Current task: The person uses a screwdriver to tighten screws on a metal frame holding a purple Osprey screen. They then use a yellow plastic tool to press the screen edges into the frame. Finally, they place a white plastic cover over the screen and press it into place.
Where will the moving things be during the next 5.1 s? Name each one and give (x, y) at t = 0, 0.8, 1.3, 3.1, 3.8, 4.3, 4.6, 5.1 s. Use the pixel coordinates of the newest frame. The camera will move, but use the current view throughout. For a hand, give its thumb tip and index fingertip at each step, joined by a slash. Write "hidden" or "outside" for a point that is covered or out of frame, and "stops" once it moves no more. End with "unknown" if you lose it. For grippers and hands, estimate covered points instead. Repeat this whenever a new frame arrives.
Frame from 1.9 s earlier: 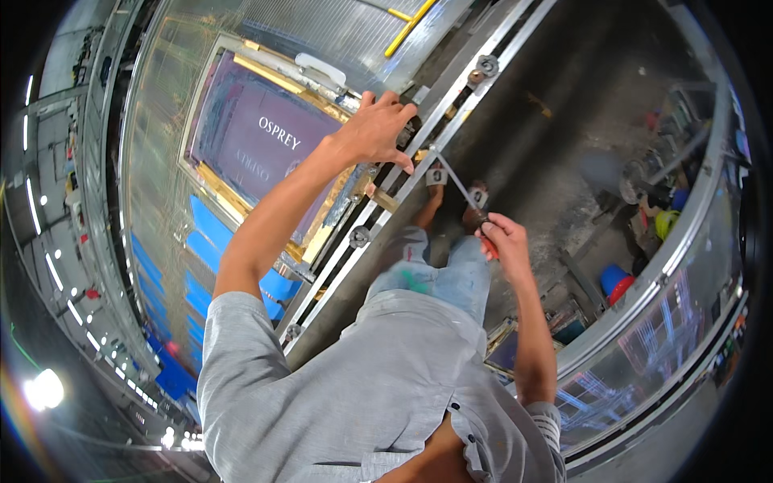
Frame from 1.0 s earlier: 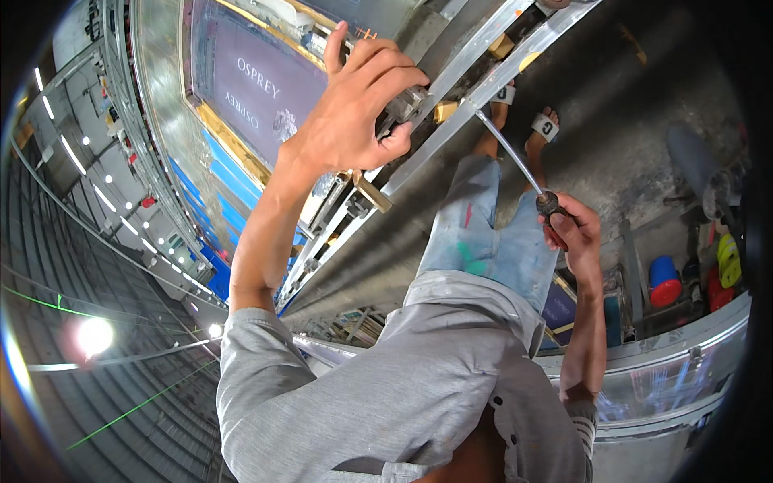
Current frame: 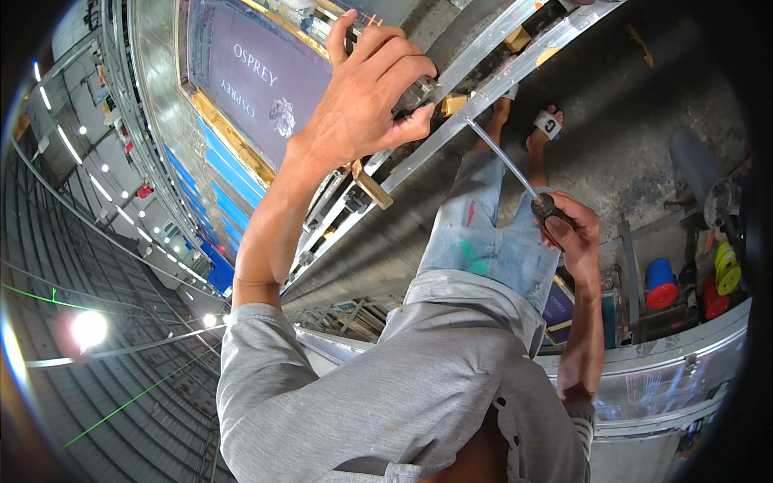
orange-handled screwdriver: (539, 200) (511, 209) (519, 205) (532, 202) (576, 222) (552, 194) (517, 169) (436, 205)
left hand: (424, 105)/(431, 73) (437, 109)/(433, 69) (444, 108)/(440, 72) (428, 109)/(437, 75) (429, 103)/(433, 78) (487, 118)/(492, 94) (415, 210)/(403, 199) (328, 209)/(300, 201)
right hand: (548, 220)/(538, 201) (525, 226)/(512, 231) (527, 227)/(524, 206) (534, 240)/(536, 184) (566, 240)/(581, 203) (545, 205)/(546, 182) (516, 176)/(514, 163) (434, 211)/(436, 198)

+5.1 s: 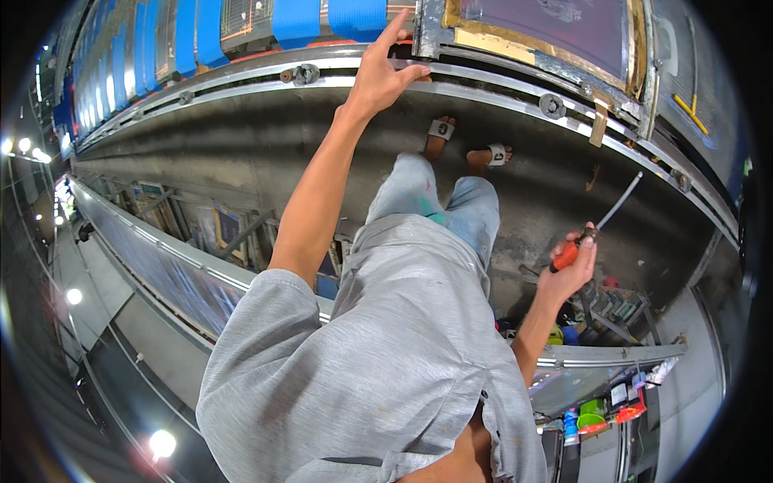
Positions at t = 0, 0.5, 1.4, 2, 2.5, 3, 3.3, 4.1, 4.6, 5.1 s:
orange-handled screwdriver: (591, 232) (573, 219) (564, 251) (562, 250) (567, 247) (574, 241) (601, 268) hidden hidden (668, 15)
purple Osprey screen in metal frame: (550, 6) (550, 6) (550, 6) (550, 6) (550, 6) (550, 6) (550, 6) outside outside outside
left hand: (426, 71)/(404, 14) (475, 125)/(467, 69) (488, 124)/(478, 92) (486, 124)/(477, 93) (484, 122)/(474, 90) (485, 116)/(474, 84) (473, 109)/(456, 72) outside outside outside
right hand: (590, 238)/(590, 222) (570, 224)/(571, 208) (561, 257)/(561, 244) (559, 255)/(560, 242) (563, 253)/(563, 239) (568, 248)/(569, 236) (593, 261)/(594, 258) (680, 33)/(682, 37) (673, 18)/(674, 17) (660, 18)/(659, 14)

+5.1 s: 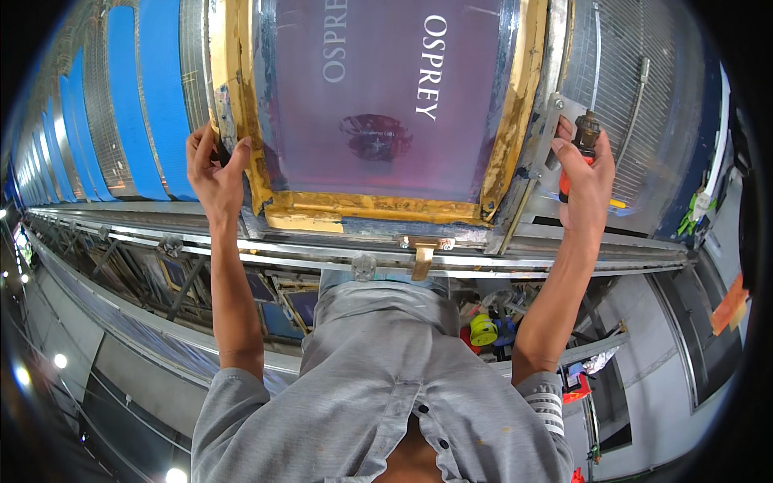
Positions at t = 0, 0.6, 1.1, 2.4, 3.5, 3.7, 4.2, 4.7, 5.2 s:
orange-handled screwdriver: (588, 122) (592, 120) (592, 118) (599, 111) (589, 108) stops
purple Osprey screen in metal frame: (382, 58) (382, 60) (380, 60) (389, 32) (387, 44) stops
left hand: (245, 138)/(222, 117) (244, 135)/(224, 119) (244, 134)/(222, 120) (243, 121)/(220, 101) (249, 129)/(222, 108) stops
right hand: (560, 137)/(569, 116) (562, 132)/(570, 115) (562, 130)/(570, 114) (567, 121)/(580, 104) (559, 122)/(568, 103) (559, 123)/(567, 104) (559, 123)/(569, 105) (561, 118)/(571, 101) (561, 115)/(571, 101)

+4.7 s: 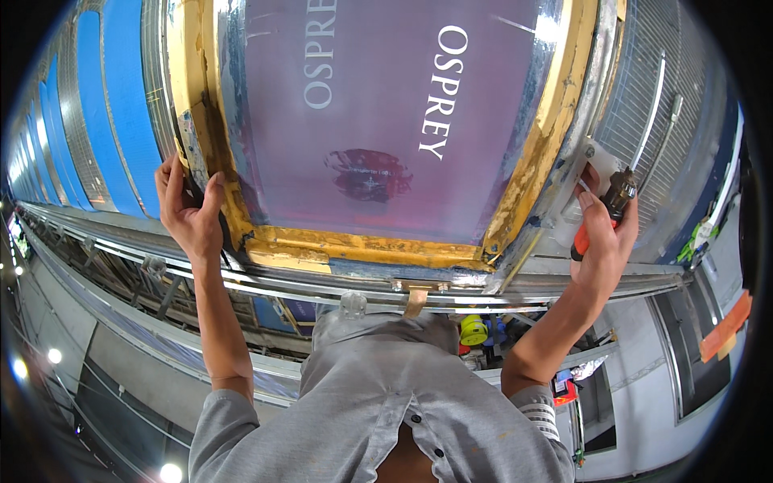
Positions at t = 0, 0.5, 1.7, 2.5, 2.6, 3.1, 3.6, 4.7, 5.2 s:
orange-handled screwdriver: (624, 179) (624, 177) (627, 175) (628, 174) (628, 175) (627, 175) (624, 178) (629, 273) (269, 338)
purple Osprey screen in metal frame: (382, 75) (380, 73) (388, 64) (379, 63) (381, 62) (379, 70) (371, 77) (200, 201) (241, 345)
left hand: (216, 174)/(187, 148) (216, 171)/(186, 145) (213, 168)/(187, 143) (212, 168)/(185, 144) (213, 167)/(187, 142) (214, 171)/(188, 146) (215, 174)/(185, 148) (138, 215)/(129, 186) (198, 269)/(206, 263)
right hand: (589, 191)/(602, 163) (590, 188)/(601, 163) (590, 189)/(605, 162) (592, 192)/(604, 163) (592, 191)/(604, 162) (591, 193)/(601, 162) (590, 189)/(602, 162) (592, 277)/(623, 243) (263, 345)/(272, 335)

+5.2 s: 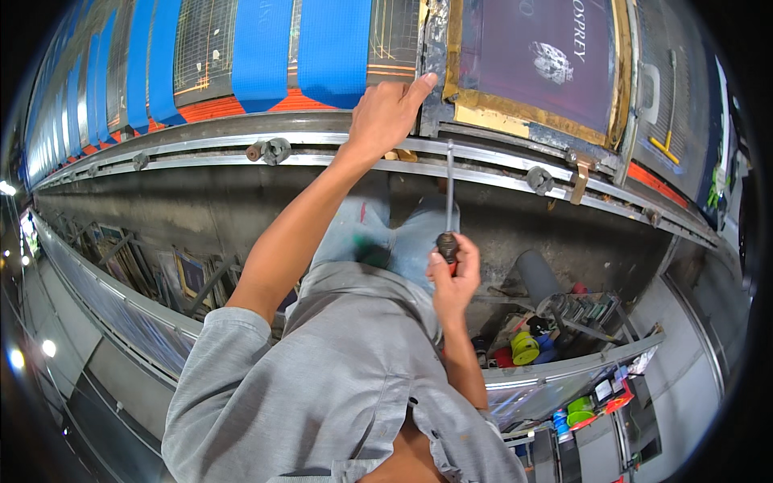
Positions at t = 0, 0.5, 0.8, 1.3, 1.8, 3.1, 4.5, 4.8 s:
orange-handled screwdriver: (448, 239) (423, 228) (429, 229) (431, 226) (442, 227) (454, 256) (472, 259) (462, 256)
left hand: (431, 78)/(401, 111) (440, 80)/(400, 113) (439, 82)/(399, 114) (443, 81)/(404, 112) (450, 84)/(408, 116) (488, 118)/(441, 115) (501, 85)/(456, 62) (506, 85)/(458, 60)
right hand: (435, 254)/(452, 235) (412, 239)/(430, 226) (419, 237)/(440, 227) (422, 234)/(444, 223) (434, 234)/(454, 222) (444, 276)/(461, 265) (483, 274)/(468, 256) (460, 273)/(465, 247)

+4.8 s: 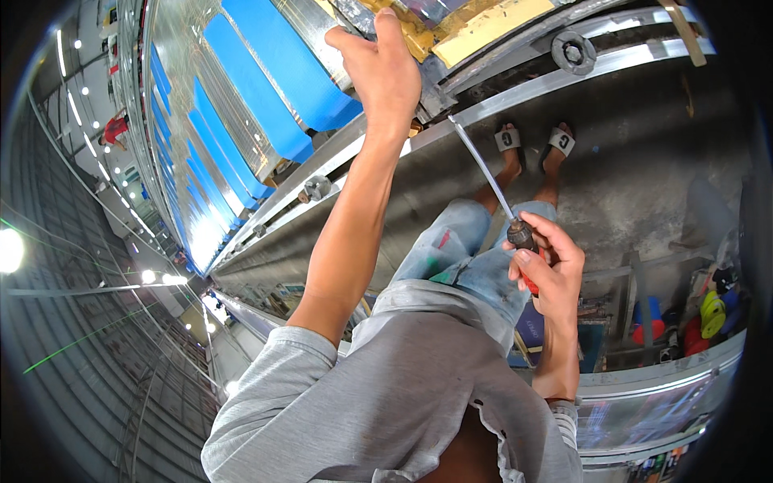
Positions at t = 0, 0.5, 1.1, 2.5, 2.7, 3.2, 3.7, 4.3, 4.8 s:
orange-handled screwdriver: (517, 227) (516, 227) (610, 305) hidden hidden hidden hidden hidden hidden
purple Osprey screen in metal frame: (437, 10) (437, 10) (437, 10) (437, 10) (437, 10) (437, 10) (437, 10) outside outside
left hand: (383, 10)/(354, 29) (386, 12)/(355, 35) (433, 131)/(386, 85) unknown
right hand: (517, 251)/(521, 213) (542, 230)/(505, 224) (625, 329)/(606, 284) unknown

